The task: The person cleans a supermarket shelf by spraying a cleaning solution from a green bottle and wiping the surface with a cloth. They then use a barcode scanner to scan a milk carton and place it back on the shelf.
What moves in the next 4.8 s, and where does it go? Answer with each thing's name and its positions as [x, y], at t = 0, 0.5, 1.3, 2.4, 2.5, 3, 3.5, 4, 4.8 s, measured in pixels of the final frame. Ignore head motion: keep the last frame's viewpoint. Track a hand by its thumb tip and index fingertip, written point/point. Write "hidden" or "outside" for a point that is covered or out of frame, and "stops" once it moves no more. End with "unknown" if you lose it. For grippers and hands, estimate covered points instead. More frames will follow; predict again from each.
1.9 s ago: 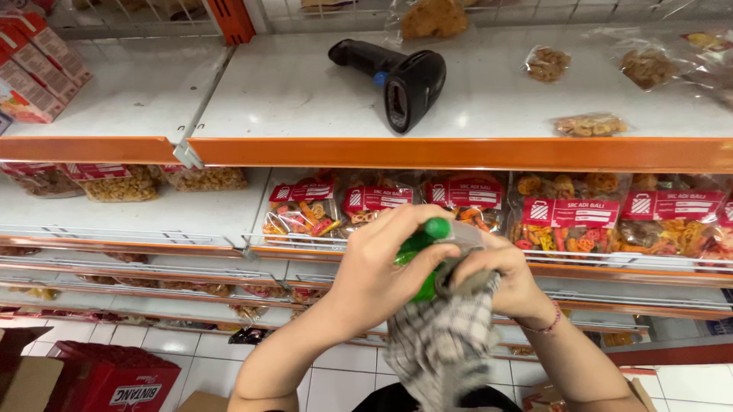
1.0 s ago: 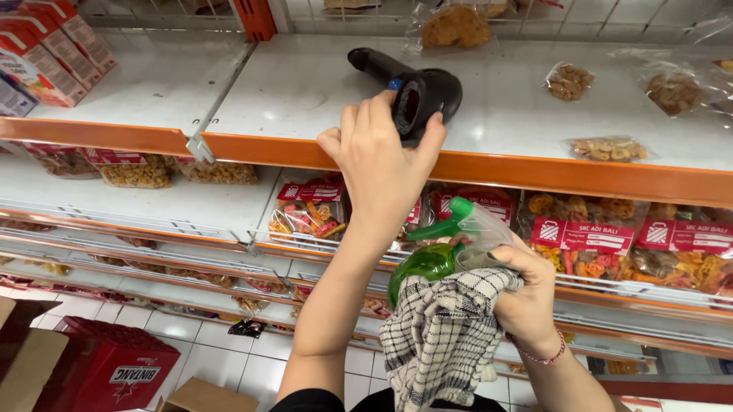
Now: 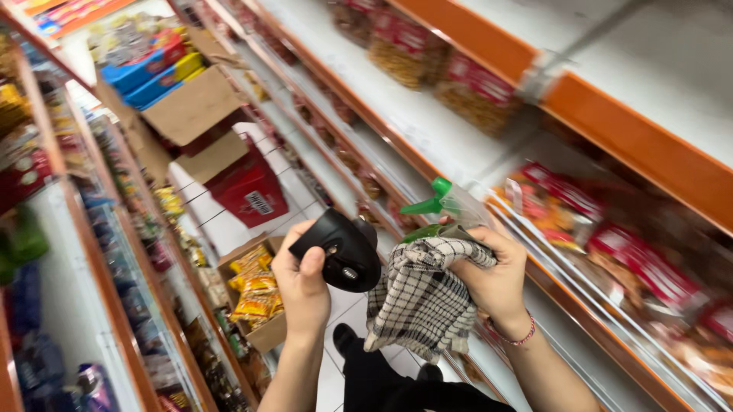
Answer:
black barcode scanner: [341, 250] [248, 178] [187, 32] outside outside outside stops
green spray bottle: [435, 227] [314, 119] outside outside outside outside outside outside outside
checkered cloth: [421, 298] [310, 164] [221, 9] outside outside outside outside outside outside
olive green cloth: [456, 233] [373, 133] outside outside outside outside outside outside outside
left hand: [314, 249]/[327, 228] [233, 183]/[240, 176] [179, 52]/[174, 46] outside outside outside outside outside outside
right hand: [444, 259]/[448, 241] [333, 143]/[334, 124] outside outside outside [256, 1]/outside [279, 6]/outside outside [187, 4]/outside

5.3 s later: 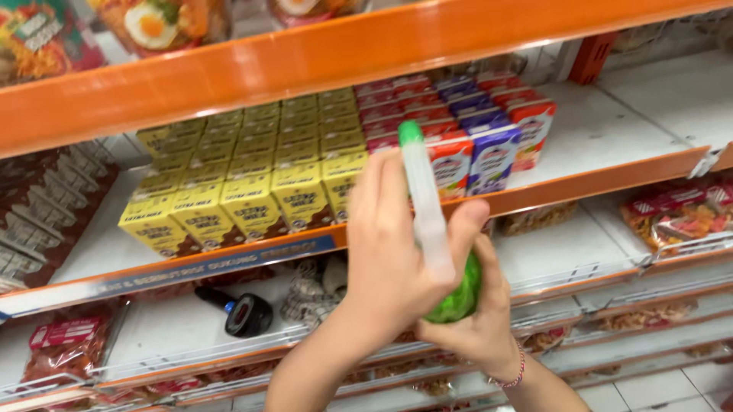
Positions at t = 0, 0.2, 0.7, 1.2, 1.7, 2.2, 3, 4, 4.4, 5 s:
green spray bottle: [454, 286] [513, 253] [640, 231] [648, 244] [411, 270] [168, 315] outside [260, 402] [375, 380] [548, 345]
left hand: [486, 213]/[427, 159] [558, 146]/[510, 135] outside/[672, 109] outside/[695, 112] [428, 151]/[380, 159] [131, 207]/[105, 211] outside [263, 353]/[253, 325] [398, 331]/[383, 300] [589, 289]/[565, 267]
right hand: [415, 318]/[466, 227] [463, 278]/[517, 193] [570, 250]/[630, 187] [573, 262]/[639, 203] [372, 303]/[404, 213] [168, 349]/[184, 251] outside outside/[262, 361] [368, 408]/[374, 326] [523, 366]/[532, 305]

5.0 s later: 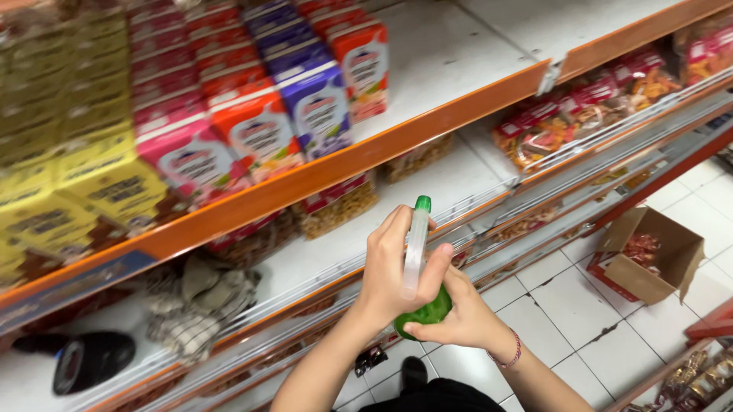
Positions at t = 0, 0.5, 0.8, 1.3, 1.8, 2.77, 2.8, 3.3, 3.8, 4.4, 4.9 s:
green spray bottle: [424, 307] [470, 289] [451, 313] [398, 333] [304, 398] outside outside outside [247, 376] [503, 83] [583, 17]
left hand: [449, 248]/[427, 227] [497, 243]/[478, 224] [478, 269]/[461, 250] [409, 300]/[387, 283] [297, 367]/[273, 362] outside outside outside outside [496, 216]/[475, 174] [616, 85]/[599, 64]
right hand: [408, 328]/[409, 265] [454, 313]/[458, 255] [437, 336]/[436, 295] [399, 367]/[378, 312] outside/[289, 388] outside outside outside [298, 411]/[265, 391] [508, 191]/[525, 156] [600, 95]/[613, 81]

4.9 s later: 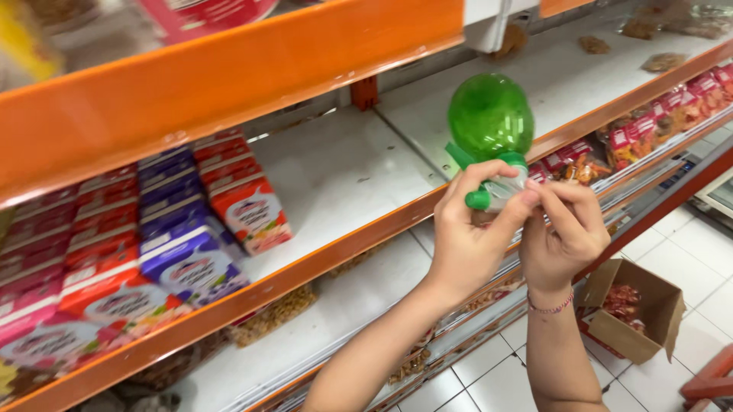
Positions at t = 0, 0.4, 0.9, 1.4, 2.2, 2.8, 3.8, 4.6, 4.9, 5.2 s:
green spray bottle: [491, 124] [482, 92] [518, 83] stops
olive green cloth: outside outside outside outside outside outside [450, 366] [420, 312] [417, 320] [415, 324]
left hand: [531, 194]/[514, 169] [503, 234]/[437, 175] [462, 314]/[451, 269] outside outside outside [431, 406]/[414, 373] [375, 322]/[352, 274] [367, 334]/[362, 309] [357, 334]/[348, 335]
right hand: [527, 190]/[536, 179] [540, 152]/[543, 134] [511, 215]/[529, 194] outside outside outside [458, 308]/[455, 313] [470, 306]/[459, 290] [462, 299]/[459, 282] [448, 279]/[460, 277]

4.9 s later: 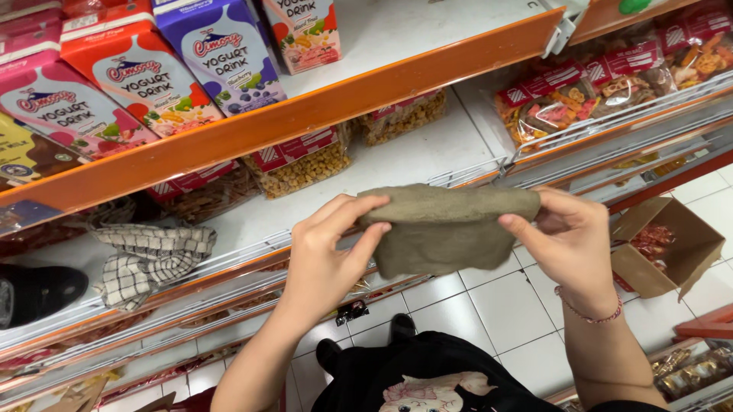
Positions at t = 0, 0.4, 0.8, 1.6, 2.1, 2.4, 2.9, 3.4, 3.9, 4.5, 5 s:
olive green cloth: [444, 227] [442, 229] [414, 228] [388, 217] outside outside outside outside outside outside outside
left hand: [385, 228]/[385, 200] [375, 225]/[365, 225] [387, 234]/[396, 231] [406, 267]/[353, 187] unknown
right hand: [502, 219]/[505, 200] [493, 192]/[510, 191] [415, 262]/[444, 249] [405, 265]/[394, 236] [494, 247]/[454, 155] [602, 13]/outside outside outside unknown

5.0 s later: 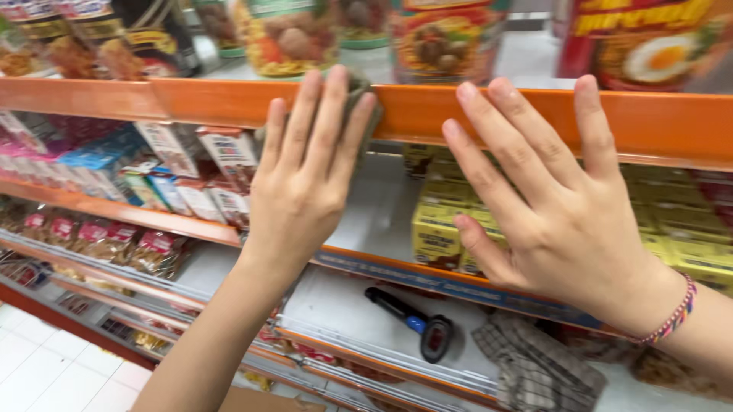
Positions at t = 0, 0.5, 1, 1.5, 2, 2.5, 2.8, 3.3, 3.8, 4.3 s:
olive green cloth: [344, 109] [209, 125] [318, 111] [190, 130] [191, 115] [278, 127] [257, 121] [552, 95] outside outside
left hand: [336, 148]/[358, 95] [202, 157]/[201, 97] [313, 136]/[308, 72] [227, 129]/[196, 89] [220, 134]/[189, 100] [264, 120]/[265, 97] [276, 131]/[261, 91] [612, 143]/[686, 76] outside unknown
right hand: [462, 214]/[455, 126] [378, 177]/[363, 103] [384, 141]/[374, 102] [382, 145]/[372, 116] [381, 144]/[373, 113] [371, 146]/[364, 108] [372, 148]/[363, 96] outside unknown

